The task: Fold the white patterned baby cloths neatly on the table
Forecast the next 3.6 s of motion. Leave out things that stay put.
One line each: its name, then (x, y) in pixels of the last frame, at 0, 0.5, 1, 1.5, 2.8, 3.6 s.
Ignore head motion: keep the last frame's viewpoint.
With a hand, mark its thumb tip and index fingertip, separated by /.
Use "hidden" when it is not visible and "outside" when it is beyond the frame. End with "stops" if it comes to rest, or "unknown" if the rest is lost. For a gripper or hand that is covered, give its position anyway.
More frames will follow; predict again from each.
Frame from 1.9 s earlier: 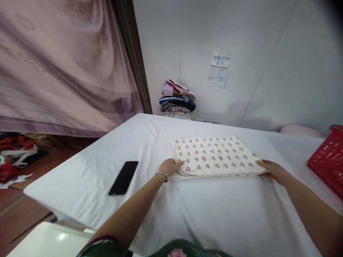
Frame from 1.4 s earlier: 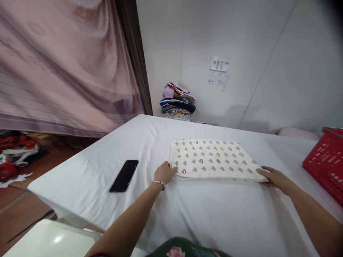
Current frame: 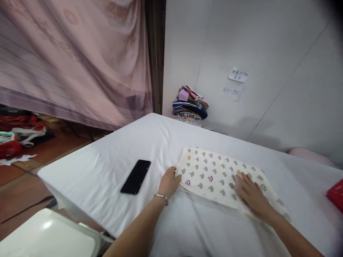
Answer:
white patterned baby cloth: (224, 178) (222, 178) (217, 182) (214, 184) (207, 181) (223, 175)
left hand: (178, 175)/(177, 171) (178, 179)/(178, 173) (180, 182)/(182, 173) (180, 182)/(183, 174) (177, 180)/(179, 174) (176, 177)/(176, 173)
right hand: (236, 187)/(235, 176) (206, 162)/(209, 156) (182, 151)/(184, 145) (187, 156)/(184, 150) unknown

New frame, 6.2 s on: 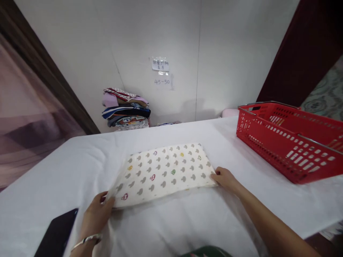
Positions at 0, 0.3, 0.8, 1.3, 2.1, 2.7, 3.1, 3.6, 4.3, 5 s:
white patterned baby cloth: (165, 171) (166, 171) (165, 171) (165, 171) (165, 171) (164, 176) (164, 178) (163, 179) (164, 177) (164, 175)
left hand: (113, 196)/(109, 193) (112, 199)/(107, 195) (144, 175)/(137, 167) (149, 161)/(144, 154) (139, 171)/(136, 164) (140, 206)/(139, 192) (140, 203)/(144, 193) (135, 206)/(142, 195) (133, 205)/(140, 196) (121, 205)/(126, 199)
right hand: (213, 176)/(217, 178) (216, 176)/(215, 172) (181, 157)/(183, 149) (177, 151)/(179, 144) (191, 164)/(190, 154) (187, 188)/(183, 177) (184, 189)/(179, 184) (184, 187)/(180, 183) (187, 188)/(181, 189) (195, 183)/(189, 181)

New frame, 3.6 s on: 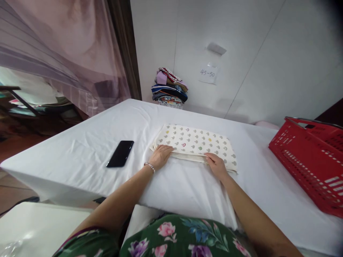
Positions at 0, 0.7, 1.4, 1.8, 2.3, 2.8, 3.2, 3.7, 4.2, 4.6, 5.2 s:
left hand: (170, 153)/(175, 150) (169, 152)/(173, 150) (161, 149)/(163, 147) (156, 148)/(159, 146) (154, 142)/(158, 142) (153, 149)/(159, 146) (170, 153)/(174, 149) (174, 155)/(176, 150) (173, 155)/(177, 150) (170, 154)/(175, 149) (170, 154)/(174, 148)
right hand: (208, 158)/(204, 155) (209, 159)/(204, 158) (216, 160)/(211, 158) (231, 166)/(226, 160) unknown

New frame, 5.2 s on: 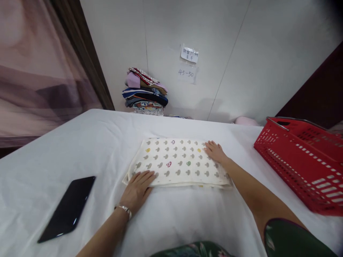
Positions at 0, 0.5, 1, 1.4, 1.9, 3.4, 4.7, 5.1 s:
left hand: (151, 186)/(156, 175) (166, 185)/(168, 179) (168, 177)/(170, 175) (168, 177)/(170, 174) (161, 179)/(167, 180) (167, 178)/(169, 180) (166, 172)/(167, 175) (169, 178)/(170, 180)
right hand: (206, 149)/(205, 144) (215, 187)/(210, 181) (213, 184)/(208, 183) (213, 179)/(208, 179) (214, 180)/(207, 180) (212, 184)/(208, 183) (193, 180)/(192, 178) (199, 180)/(196, 182)

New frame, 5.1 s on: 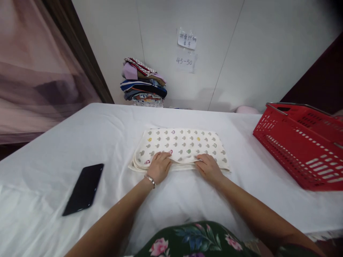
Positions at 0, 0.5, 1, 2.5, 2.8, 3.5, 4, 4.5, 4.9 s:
left hand: (171, 163)/(171, 165) (182, 151)/(183, 145) (184, 142)/(183, 136) (184, 162)/(185, 159) (182, 160)/(186, 159) (150, 164)/(156, 160) (147, 167)/(147, 160) (140, 162)/(141, 164) (137, 160)/(134, 154)
right hand: (198, 164)/(196, 166) (197, 165)/(195, 167) (197, 166)/(194, 168) (199, 162)/(195, 163) (198, 163)/(194, 162) (231, 168)/(227, 162) (227, 161)/(227, 157) (225, 165)/(227, 159) (221, 157)/(224, 159)

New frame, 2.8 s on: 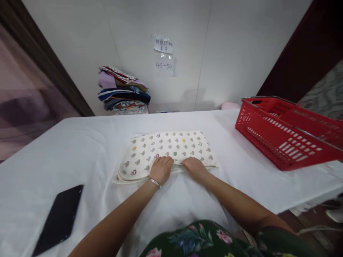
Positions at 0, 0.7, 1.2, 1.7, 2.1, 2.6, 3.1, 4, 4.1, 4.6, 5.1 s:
white patterned baby cloth: (166, 153) (166, 153) (166, 155) (171, 156) (171, 156) (170, 156) (159, 157) (143, 158) (143, 158) (138, 158) (147, 160)
left hand: (169, 165)/(173, 163) (137, 176)/(143, 170) (132, 180)/(133, 172) (125, 176)/(127, 177) (121, 173)/(118, 168) (120, 174)/(119, 173) (121, 175)/(119, 167) (120, 174)/(115, 167) (120, 175)/(115, 168) (116, 169)/(115, 167) (116, 175)/(115, 166)
right hand: (185, 165)/(182, 165) (218, 164)/(213, 159) (212, 158)/(213, 154) (213, 162)/(214, 156) (208, 156)/(211, 157) (207, 156)/(206, 155) (186, 136)/(184, 130) (116, 171)/(116, 164) (118, 167)/(118, 159) (111, 171)/(115, 163) (155, 137)/(165, 131)

